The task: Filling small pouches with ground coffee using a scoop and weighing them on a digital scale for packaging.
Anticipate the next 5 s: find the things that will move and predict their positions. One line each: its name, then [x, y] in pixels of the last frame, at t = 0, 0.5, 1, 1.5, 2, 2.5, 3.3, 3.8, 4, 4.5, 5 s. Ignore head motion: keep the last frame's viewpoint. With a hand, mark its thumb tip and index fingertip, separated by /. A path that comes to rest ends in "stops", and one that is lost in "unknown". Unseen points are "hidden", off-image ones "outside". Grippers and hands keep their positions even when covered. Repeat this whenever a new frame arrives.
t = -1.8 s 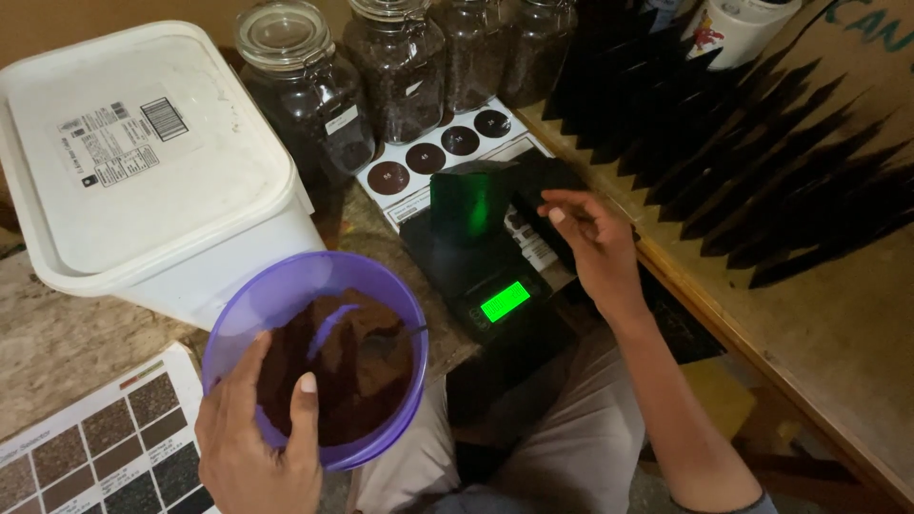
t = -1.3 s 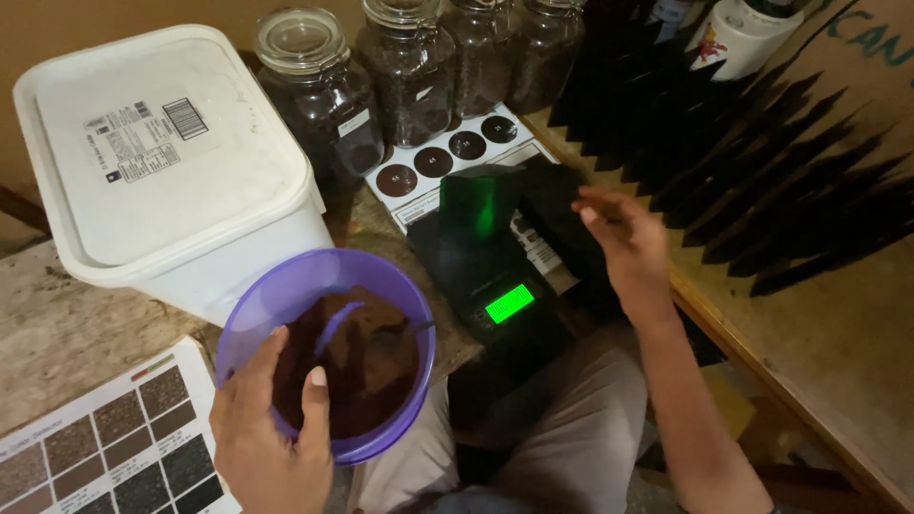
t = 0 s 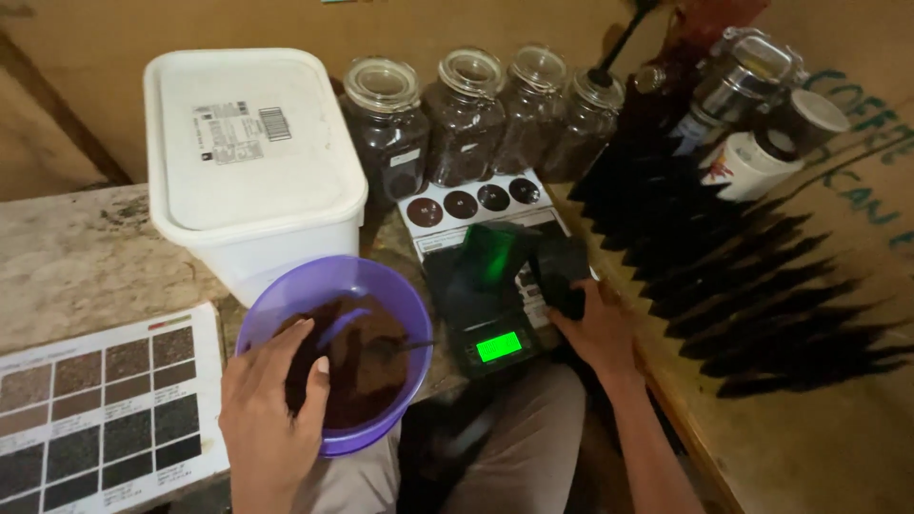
black stand-up pouch: [490, 257] [490, 257] [490, 257] [490, 257] [490, 257] [491, 255] [442, 263] [255, 322] [198, 318] [212, 323] [201, 324]
dark metal spoon: [401, 347] [401, 347] [401, 347] [401, 347] [401, 347] [401, 347] hidden hidden hidden [392, 346] [385, 339]
left hand: [319, 362]/[310, 325] [318, 359]/[309, 322] [320, 360]/[312, 324] [324, 360]/[315, 326] [324, 354]/[315, 323] [301, 371]/[283, 342] [328, 317]/[445, 304] [158, 365]/[275, 257] [140, 349]/[206, 276] [183, 340]/[227, 292] [167, 347]/[211, 288]
right hand: [552, 312]/[572, 292] [548, 310]/[571, 289] [548, 308]/[573, 289] [548, 311]/[576, 293] [560, 276]/[565, 268] [538, 249]/[539, 232] [508, 261]/[510, 263] [367, 321]/[365, 283] [388, 345]/[402, 305] [387, 357]/[403, 338] [390, 345]/[390, 323]

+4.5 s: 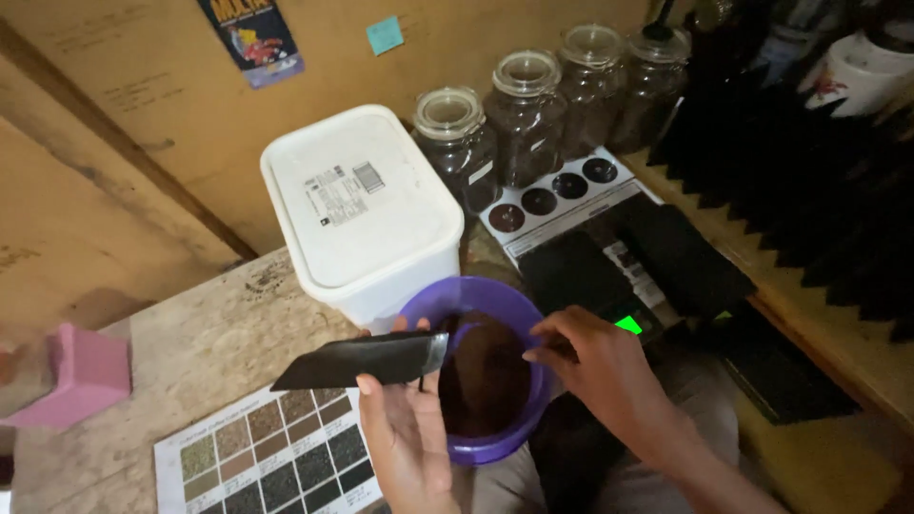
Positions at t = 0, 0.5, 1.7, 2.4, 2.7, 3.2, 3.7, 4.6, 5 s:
black stand-up pouch: [368, 360] [364, 362] [354, 366] [356, 363] [362, 356] [375, 355] [397, 358] [338, 384] [339, 382]
dark metal spoon: [523, 347] [513, 342] [510, 349] [494, 355] [523, 335] [528, 317] [486, 336] [476, 351] [495, 339]
left hand: [365, 381]/[377, 331] [360, 389]/[368, 331] [352, 391]/[357, 335] [353, 386]/[353, 332] [376, 369]/[362, 328] [404, 356]/[368, 335] [400, 372]/[403, 330] [333, 399]/[342, 352] [350, 392]/[350, 359]
right hand: [527, 360]/[537, 339] [526, 347]/[521, 327] [538, 343]/[532, 325] [514, 344]/[508, 335] [561, 323]/[556, 310] [579, 305]/[577, 288] [517, 339]/[509, 322] [487, 352]/[483, 343] [528, 324]/[523, 313]

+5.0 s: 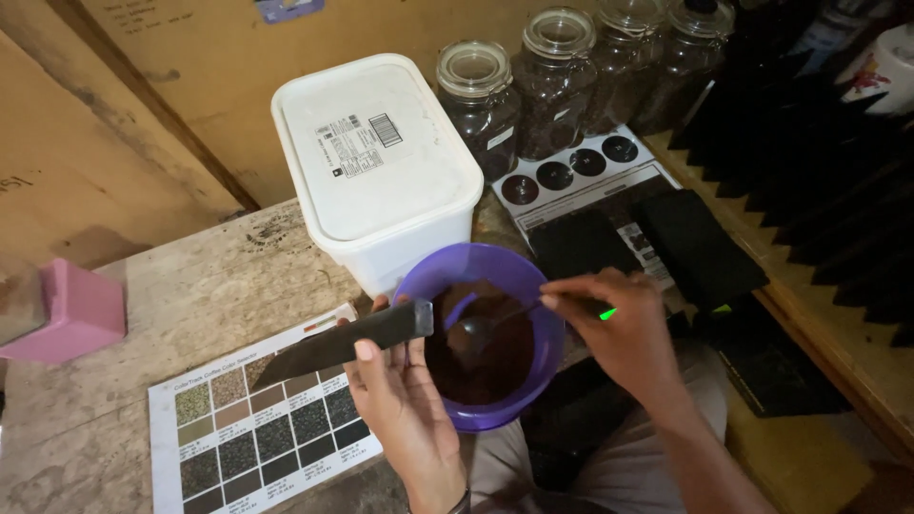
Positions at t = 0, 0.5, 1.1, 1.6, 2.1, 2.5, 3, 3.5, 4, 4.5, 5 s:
black stand-up pouch: [347, 341] [394, 329] [391, 333] [504, 301] [516, 286] [491, 287] [593, 221] [625, 228] [618, 231] stops
dark metal spoon: [511, 313] [545, 291] [555, 289] [549, 298] [544, 305] stops
left hand: [363, 349]/[363, 317] [425, 333]/[397, 303] [372, 364]/[393, 303] [458, 303]/[534, 282] [442, 323]/[568, 329] [502, 340]/[403, 275] [506, 355]/[459, 286] [513, 383]/[489, 333] [511, 375]/[495, 332] [512, 369]/[501, 330] [512, 365]/[497, 329]
right hand: [547, 301]/[544, 289] [594, 284]/[594, 269] [605, 293]/[609, 278] [601, 311]/[600, 298] [589, 274]/[590, 266] [556, 264]/[558, 254] [690, 213]/[695, 206] [687, 213]/[682, 209] [680, 222]/[675, 206] [728, 280]/[713, 269] [616, 405]/[596, 388]

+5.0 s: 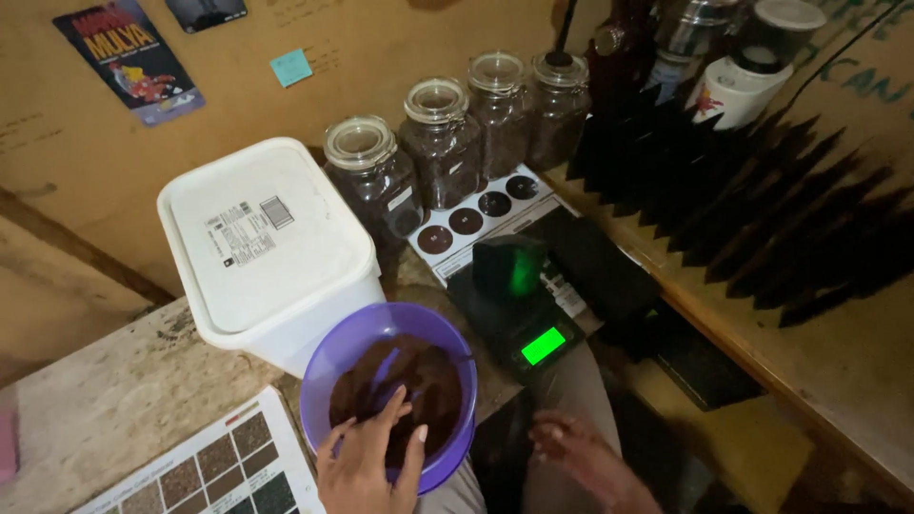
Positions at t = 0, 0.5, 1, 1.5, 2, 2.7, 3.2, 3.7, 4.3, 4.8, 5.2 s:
black stand-up pouch: [508, 270] [508, 270] [508, 270] [508, 270] [508, 270] [508, 270] [508, 270] [508, 270] [510, 267] [439, 311] [322, 413]
left hand: [419, 424]/[401, 390] [419, 422]/[403, 388] [420, 424]/[406, 396] [417, 426]/[408, 400] [419, 428]/[411, 402] [434, 437]/[413, 397] [433, 439]/[414, 398] [437, 458]/[416, 414] [427, 460]/[409, 411] [364, 429]/[438, 346] [245, 471]/[291, 388]
right hand: [554, 432]/[536, 418] [518, 430]/[496, 423] [526, 436]/[505, 425] [525, 441]/[503, 432] [526, 444]/[503, 434] [527, 448]/[507, 437] [558, 443]/[536, 430] [581, 306]/[576, 288] [548, 254]/[550, 250] [510, 301]/[514, 301] [411, 378]/[403, 362]

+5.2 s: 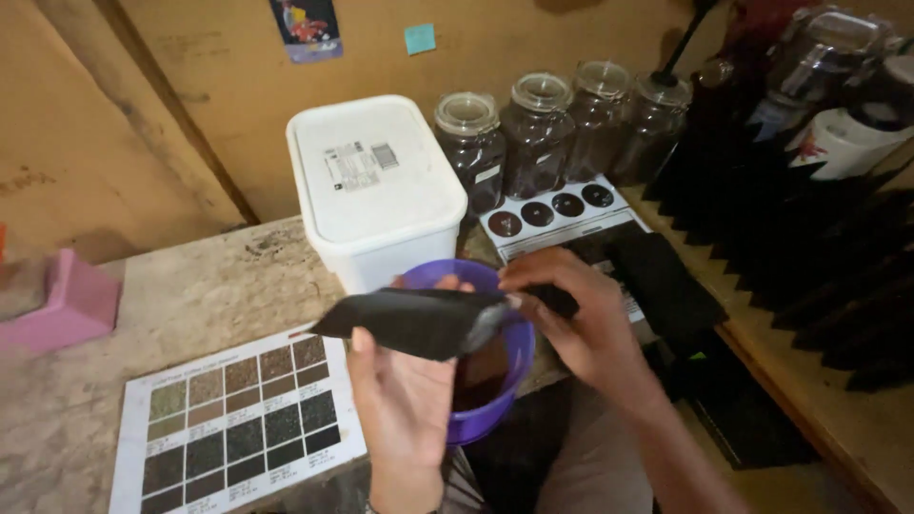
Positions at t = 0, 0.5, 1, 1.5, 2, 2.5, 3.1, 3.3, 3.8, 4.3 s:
black stand-up pouch: [414, 321] [371, 329] [345, 330] [387, 330] [365, 328] [338, 328] [393, 326] [381, 326] [348, 319] [357, 320]
dark metal spoon: [506, 325] [503, 324] [493, 301] [491, 334] [486, 318] [504, 321] [493, 334] [492, 326] [506, 316] [499, 328]
left hand: [364, 332]/[405, 282] [330, 331]/[364, 301] [319, 335]/[338, 319] [361, 333]/[384, 304] [337, 335]/[364, 299] [311, 335]/[325, 304] [376, 325]/[392, 302] [358, 325]/[375, 301] [325, 322]/[342, 291] [342, 321]/[352, 294]
right hand: [513, 297]/[504, 287] [514, 322]/[514, 310] [542, 303]/[542, 297] [509, 342]/[508, 334] [524, 322]/[522, 311] [548, 332]/[545, 323] [505, 342]/[509, 331] [518, 331]/[517, 322] [559, 329]/[559, 316] [540, 339]/[536, 339]

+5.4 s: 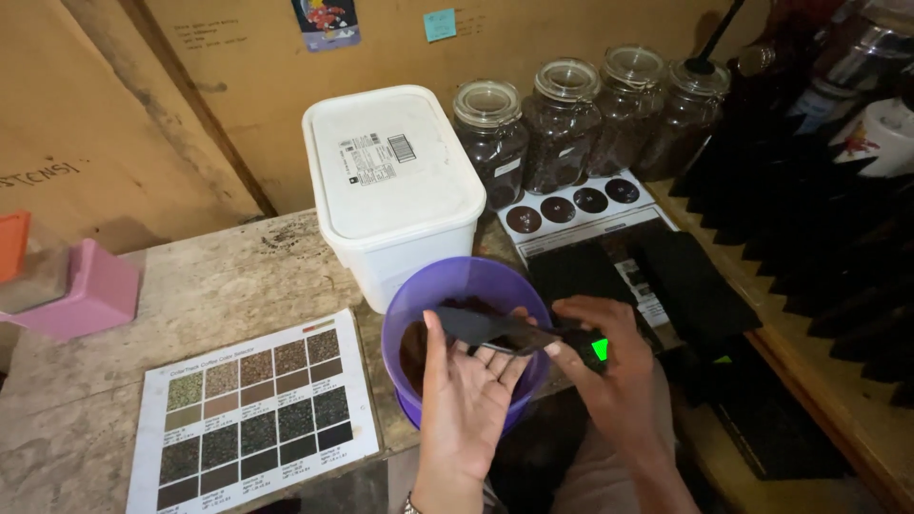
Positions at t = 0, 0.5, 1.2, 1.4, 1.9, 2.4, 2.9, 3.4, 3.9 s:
black stand-up pouch: [493, 328] [473, 299] [468, 310] [484, 306] [608, 236] [608, 252] stops
left hand: [429, 316]/[492, 295] [407, 321]/[457, 322] [470, 343]/[413, 278] [464, 347]/[415, 290] [471, 367]/[440, 316] [473, 368]/[444, 319] [475, 366]/[448, 320] [476, 363]/[459, 326] [480, 361]/[461, 327]
right hand: [550, 343]/[558, 310] [534, 296]/[535, 291] [518, 294]/[519, 287] [553, 282]/[553, 277] [676, 220]/[679, 217] [659, 236]/[655, 230] [688, 241]/[672, 228] [718, 294]/[714, 282] [709, 408]/[691, 403]

